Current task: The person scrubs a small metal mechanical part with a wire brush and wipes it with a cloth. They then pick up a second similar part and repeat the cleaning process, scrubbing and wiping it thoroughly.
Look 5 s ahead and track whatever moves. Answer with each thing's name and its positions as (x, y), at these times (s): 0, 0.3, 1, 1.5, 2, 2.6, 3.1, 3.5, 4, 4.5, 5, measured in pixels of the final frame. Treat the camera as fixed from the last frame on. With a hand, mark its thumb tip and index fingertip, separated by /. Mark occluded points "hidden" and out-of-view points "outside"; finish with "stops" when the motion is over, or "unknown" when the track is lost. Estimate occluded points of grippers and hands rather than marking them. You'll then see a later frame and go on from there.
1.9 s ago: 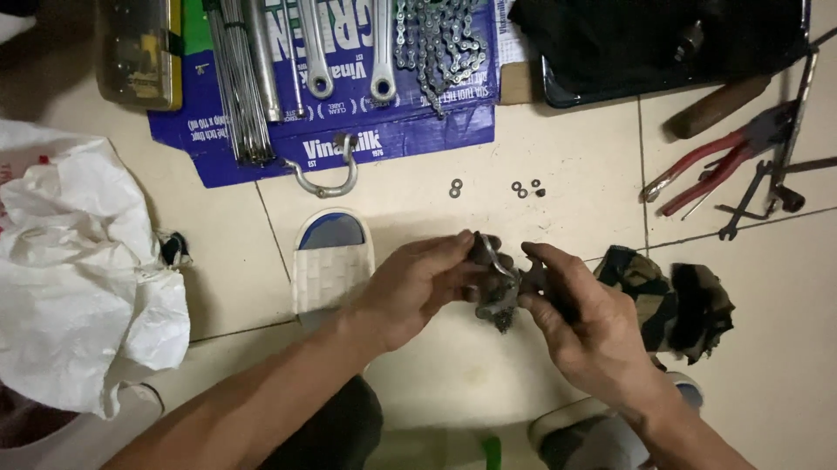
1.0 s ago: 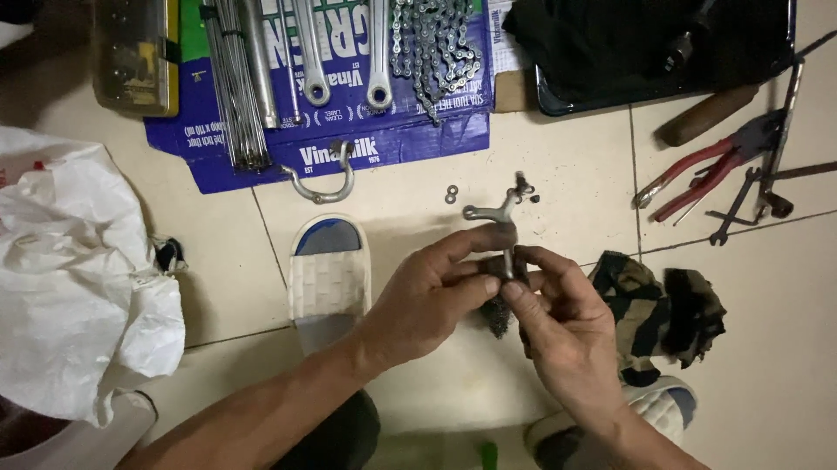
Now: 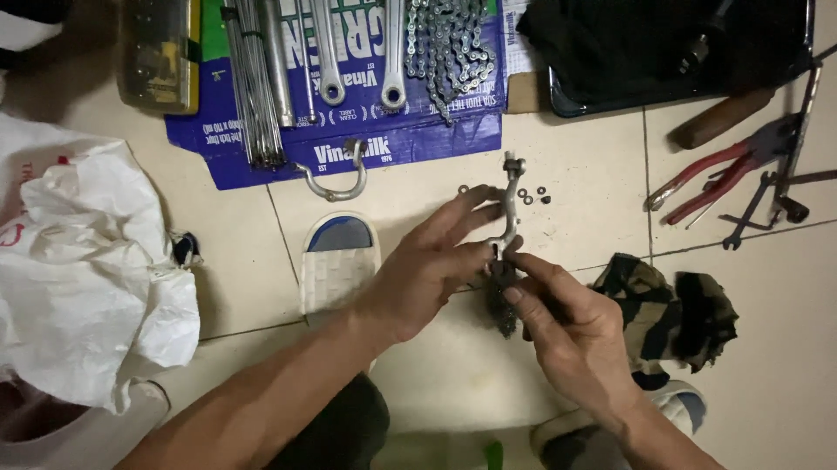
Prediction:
silver brake caliper arm: (510, 209) (497, 219) (456, 231) (472, 256) (504, 308) (541, 306) (545, 302) (541, 300) (541, 302) stops
steel wool scrubber: (502, 311) (502, 311) (502, 291) (524, 306) (566, 318) (607, 302) (600, 311) (595, 313) (589, 319) (589, 315) (584, 314)
small dark open-end wrench: (507, 274) (536, 276) hidden hidden (559, 349) stops
left hand: (480, 255)/(497, 193) (475, 253)/(493, 206) (487, 243)/(451, 211) (512, 261)/(476, 248) (519, 325)/(483, 344) (537, 333)/(526, 347) (537, 329)/(533, 342) (535, 323)/(538, 332) (537, 327)/(533, 340) (542, 329)/(534, 346) (539, 330)/(542, 347)
right hand: (514, 302)/(508, 259) (539, 295)/(543, 260) (495, 318)/(491, 272) (511, 300)/(514, 250) (532, 313)/(529, 283) (565, 304)/(574, 247) (592, 300)/(582, 256) (600, 293)/(586, 253) (591, 297)/(574, 254) (587, 293)/(578, 251) (594, 273)/(571, 278)

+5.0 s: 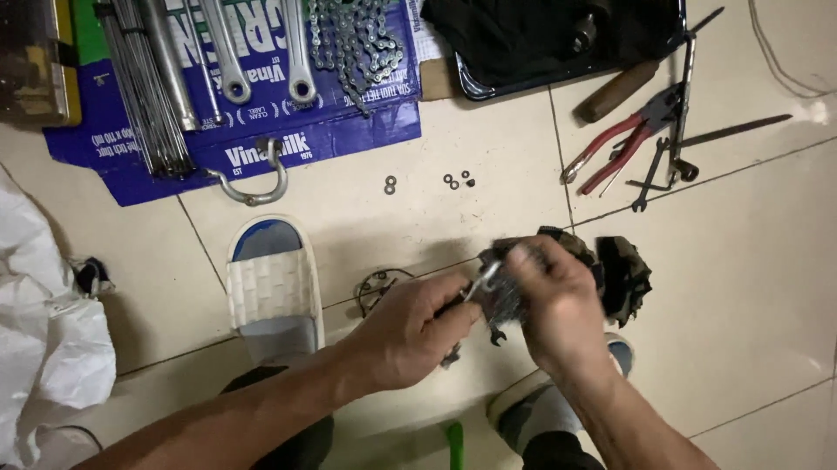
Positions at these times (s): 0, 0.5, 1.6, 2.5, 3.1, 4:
silver brake caliper arm: (472, 289) (473, 286) (455, 263) (468, 277) (482, 281) (503, 295)
steel wool scrubber: (507, 290) (522, 296) (470, 302) (443, 306) stops
camouflage cloth: (621, 277) (621, 277) (621, 277) (630, 275) (712, 310) (565, 286)
left hand: (469, 312)/(475, 328) (468, 308)/(476, 318) (455, 279)/(462, 290) (473, 292)/(474, 287) (484, 297)/(485, 289) (507, 308)/(507, 327)
right hand: (517, 248)/(498, 256) (538, 246)/(506, 239) (449, 307)/(459, 268) (623, 301)/(632, 288) (739, 330)/(742, 321) (558, 258)/(555, 258)

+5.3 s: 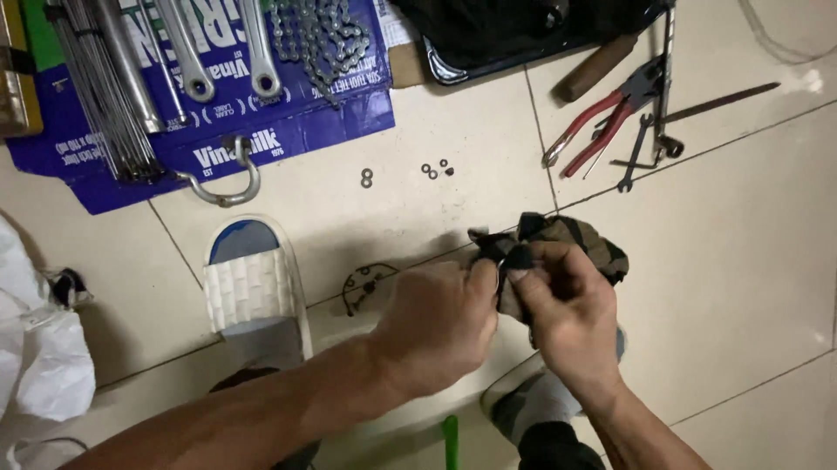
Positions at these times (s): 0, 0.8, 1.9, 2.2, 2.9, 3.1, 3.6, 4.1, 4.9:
silver brake caliper arm: (498, 277) (423, 257) (251, 157) (253, 171) (236, 169) (237, 180) (233, 172) (240, 176) (240, 176)
camouflage cloth: (530, 261) (543, 271) (547, 260) (559, 257) (557, 266) stops
curved wire brake spring: (365, 270) (365, 270) (365, 270) (365, 270) (365, 270) (365, 270) (365, 270) (365, 282) (389, 279)
dark pivot bolt: (364, 292) (364, 292) (364, 292) (364, 292) (364, 292) (364, 292) (364, 292) (332, 249) (376, 279)
left hand: (486, 305)/(482, 288) (430, 273)/(421, 285) (273, 175)/(259, 156) (275, 184)/(242, 165) (260, 183)/(242, 171) (266, 207)/(225, 179) (267, 200)/(222, 178) (338, 258)/(338, 242) (371, 287)/(373, 277)
right hand: (522, 278)/(521, 258) (588, 280)/(593, 263) (520, 303)/(529, 276) (521, 302)/(535, 269) (477, 275)/(474, 247) (469, 273)/(456, 244) (387, 286)/(387, 274) (378, 281)/(379, 284) (391, 284)/(391, 275)

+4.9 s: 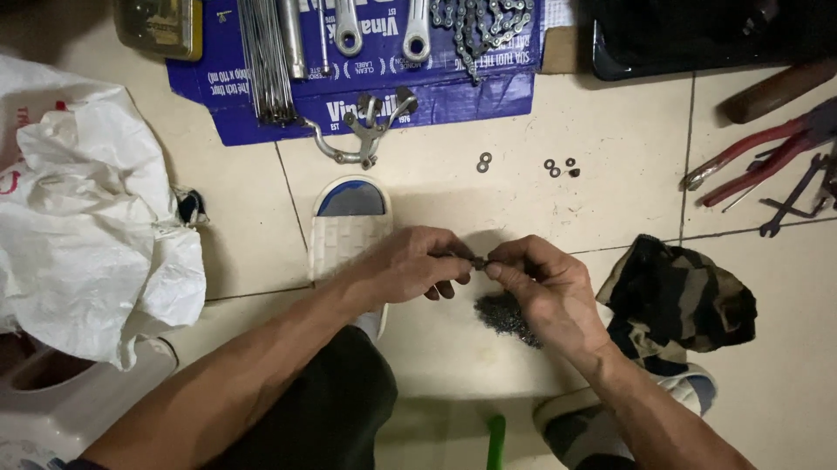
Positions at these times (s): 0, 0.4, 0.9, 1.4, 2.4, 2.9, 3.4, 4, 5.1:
curved wire brake spring: (481, 264) (465, 262) (467, 257) (515, 212) (498, 214) stops
dark pivot bolt: (466, 261) (457, 213) (456, 198) (479, 217) (508, 219) (511, 219) stops
left hand: (474, 269)/(470, 258) (442, 218)/(451, 212) (447, 213)/(456, 213) (460, 230)/(474, 227) (491, 233)/(493, 218) (486, 231)/(495, 227) (492, 226)/(499, 229) (499, 227)/(515, 225) (499, 231)/(512, 225)
right hand: (491, 270)/(492, 261) (486, 270)/(490, 250) (493, 276)/(495, 262) (522, 253)/(532, 244) (510, 255)/(514, 236) (516, 266)/(514, 249) (519, 261)/(515, 247) (526, 263)/(525, 246) (520, 263)/(519, 252)

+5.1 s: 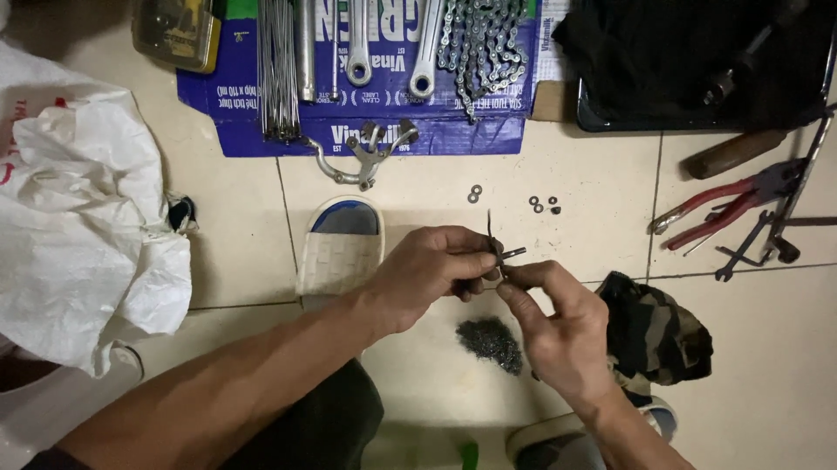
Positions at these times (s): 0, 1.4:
left hand: (488, 262)/(499, 257) (499, 244)/(505, 254)

